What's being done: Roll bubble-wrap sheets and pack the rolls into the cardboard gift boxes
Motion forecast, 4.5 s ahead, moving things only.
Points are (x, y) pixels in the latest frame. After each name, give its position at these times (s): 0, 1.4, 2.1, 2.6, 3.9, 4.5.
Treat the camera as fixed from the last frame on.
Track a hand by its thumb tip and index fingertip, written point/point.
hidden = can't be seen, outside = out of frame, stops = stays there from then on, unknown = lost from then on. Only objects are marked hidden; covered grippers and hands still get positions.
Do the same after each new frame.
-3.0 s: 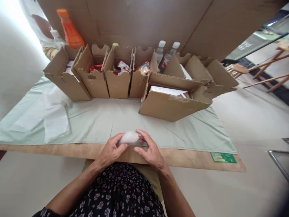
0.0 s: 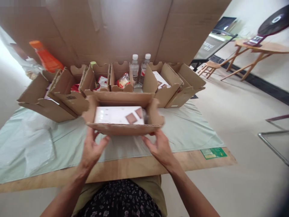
bubble-wrap roll: (146, 116) (167, 119) (165, 120) (165, 119) hidden hidden
cardboard box with white carton: (123, 117) (157, 113) (157, 110) (159, 107) (145, 89) (143, 89)
left hand: (108, 138)/(101, 124) (139, 114)/(132, 101) (147, 119)/(141, 107) (150, 120)/(142, 108) (140, 115)/(136, 108) (140, 116)/(136, 108)
right hand: (145, 139)/(148, 137) (156, 143)/(165, 131) (150, 142)/(159, 131) (148, 143)/(158, 130) (166, 105)/(168, 95) (168, 94)/(167, 94)

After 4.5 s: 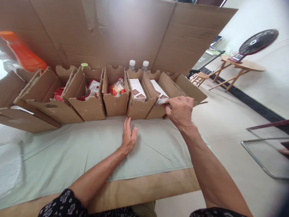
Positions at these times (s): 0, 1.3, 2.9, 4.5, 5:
cardboard box with red and yellow snack bag: (116, 92) (116, 92) (151, 117) (151, 113) (151, 113)
left hand: (135, 127)/(131, 117) (136, 127)/(134, 118) (118, 151)/(111, 130) (34, 104)/(24, 99) (16, 91)/outside
right hand: (166, 105)/(165, 105) (132, 102)/(130, 96) (155, 140)/(159, 134) unknown

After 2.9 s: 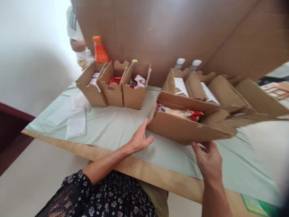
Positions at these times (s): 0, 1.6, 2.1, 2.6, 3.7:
black smartphone: hidden hidden (82, 78) (53, 79) (110, 134)
left hand: (150, 138)/(146, 120) (93, 88)/(88, 83) (87, 77)/(79, 74) (50, 72)/(41, 64) (100, 125)/(103, 127)

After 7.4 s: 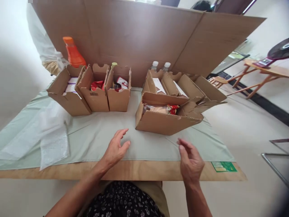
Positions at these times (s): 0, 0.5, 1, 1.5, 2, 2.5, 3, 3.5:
cardboard box with red and yellow snack bag: (166, 116) (169, 117) (153, 115) stops
bubble-wrap sheet: (54, 148) (54, 148) (54, 148) (53, 145) (92, 133) (120, 154) (122, 154) (123, 150)
left hand: (128, 141)/(130, 129) (149, 137)/(141, 119) (79, 151)/(79, 142) (60, 157)/(61, 150) (65, 159)/(45, 148) (85, 175)/(94, 168) (112, 157)/(114, 145) (112, 161)/(112, 145)
right hand: (180, 145)/(178, 139) (175, 130)/(178, 128) (149, 154)/(148, 146) (58, 132)/(48, 129) (112, 132)/(112, 132) (146, 160)/(143, 159) (128, 153)/(125, 144) (136, 175)/(130, 167)

